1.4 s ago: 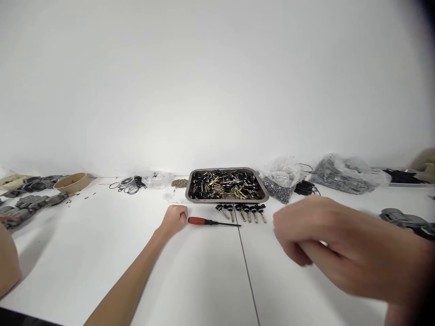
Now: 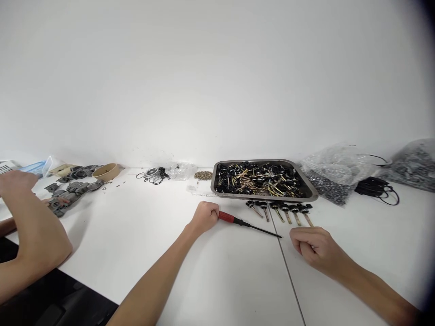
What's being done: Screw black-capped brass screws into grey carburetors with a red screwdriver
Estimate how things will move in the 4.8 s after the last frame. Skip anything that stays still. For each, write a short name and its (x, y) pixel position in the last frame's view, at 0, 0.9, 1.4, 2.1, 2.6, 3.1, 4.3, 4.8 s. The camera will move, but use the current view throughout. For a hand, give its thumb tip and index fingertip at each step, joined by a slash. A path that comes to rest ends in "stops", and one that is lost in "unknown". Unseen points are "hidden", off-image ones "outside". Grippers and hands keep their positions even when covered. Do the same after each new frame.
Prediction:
red-handled screwdriver: (241, 223) (241, 221) (241, 221) (243, 222) (246, 234) stops
left hand: (210, 215)/(214, 219) (212, 214)/(213, 219) (211, 214)/(214, 219) (216, 210)/(221, 215) (237, 234)/(236, 230) stops
right hand: (305, 240)/(311, 251) (308, 243)/(312, 250) (287, 230)/(272, 222) (266, 243)/(253, 225) (287, 172)/(279, 172) (270, 181)/(269, 180) (266, 176)/(259, 175) (262, 187)/(251, 178)

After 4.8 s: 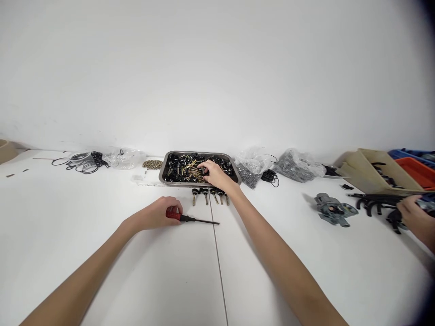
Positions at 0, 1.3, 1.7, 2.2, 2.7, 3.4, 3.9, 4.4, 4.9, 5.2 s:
black-capped brass screw: hidden hidden hidden hidden (205, 173) (204, 164) (183, 197) (184, 198) (189, 196) (189, 196)
left hand: (180, 221)/(180, 216) (180, 221)/(180, 216) (180, 221)/(180, 216) (180, 221)/(180, 216) (180, 221)/(180, 216) (178, 198)/(178, 199) (173, 191)/(173, 193) (177, 201)/(181, 200) (184, 210)/(187, 207) (186, 213)/(191, 203)
right hand: (205, 176)/(197, 168) (207, 173)/(202, 159) (206, 174)/(200, 172) (205, 171)/(202, 169) (206, 177)/(201, 175) (203, 163)/(203, 160) (187, 190)/(184, 192) (185, 188)/(183, 192) (219, 162)/(214, 162) (216, 167)/(212, 167)

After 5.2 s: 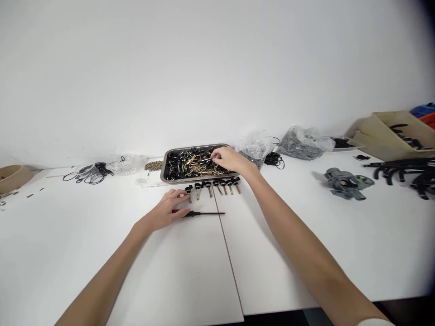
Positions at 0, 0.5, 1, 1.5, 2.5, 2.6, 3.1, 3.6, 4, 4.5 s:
black-capped brass screw: hidden (210, 164) (175, 180) (171, 187) (173, 190) (173, 190) (172, 188) (173, 188) (174, 189) (180, 197)
left hand: (189, 208)/(195, 199) (182, 197)/(187, 192) (176, 187)/(173, 184) (173, 187)/(172, 184) (178, 191)/(173, 180) (178, 191)/(173, 179) (177, 191)/(171, 179) (177, 191)/(172, 179) (175, 188)/(173, 184) (180, 195)/(179, 193)
right hand: (215, 159)/(211, 160) (211, 166)/(207, 164) (177, 185)/(169, 181) (218, 159)/(213, 158) (189, 160)/(190, 157) (178, 170)/(179, 167) (174, 186)/(171, 177) (195, 163)/(189, 161) (203, 155)/(199, 154) (203, 158)/(199, 156)

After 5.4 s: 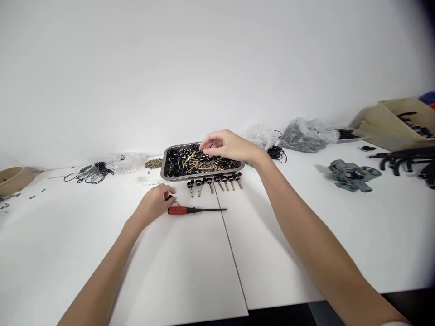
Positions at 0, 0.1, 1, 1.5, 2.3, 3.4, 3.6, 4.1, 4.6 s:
black-capped brass screw: (171, 197) (170, 197) (173, 190) (176, 190) (181, 190) stops
black-capped brass screw: hidden hidden hidden hidden hidden (199, 166) (199, 164) (171, 179) (170, 187)
left hand: (176, 196)/(176, 196) (175, 195)/(175, 196) (174, 195)/(174, 195) (176, 200)/(174, 200) (182, 199)/(184, 195) (185, 197)/(187, 195) (179, 192)/(183, 191) (169, 180)/(168, 173) (174, 184)/(171, 180)
right hand: (206, 153)/(200, 152) (206, 153)/(200, 151) (210, 153)/(203, 152) (211, 155)/(205, 154) (216, 164)/(211, 165) (199, 170)/(194, 168) (201, 170)/(194, 166) (174, 180)/(165, 179) (208, 154)/(203, 154)

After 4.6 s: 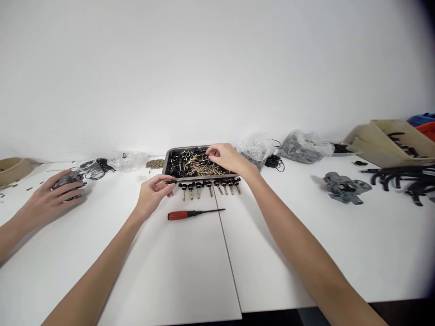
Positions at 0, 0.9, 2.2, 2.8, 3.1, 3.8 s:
right hand: (210, 158)/(205, 157) (211, 168)/(212, 168) (215, 158)/(211, 154) (212, 169)/(215, 165) (214, 168)/(218, 165) (218, 159)/(216, 155)

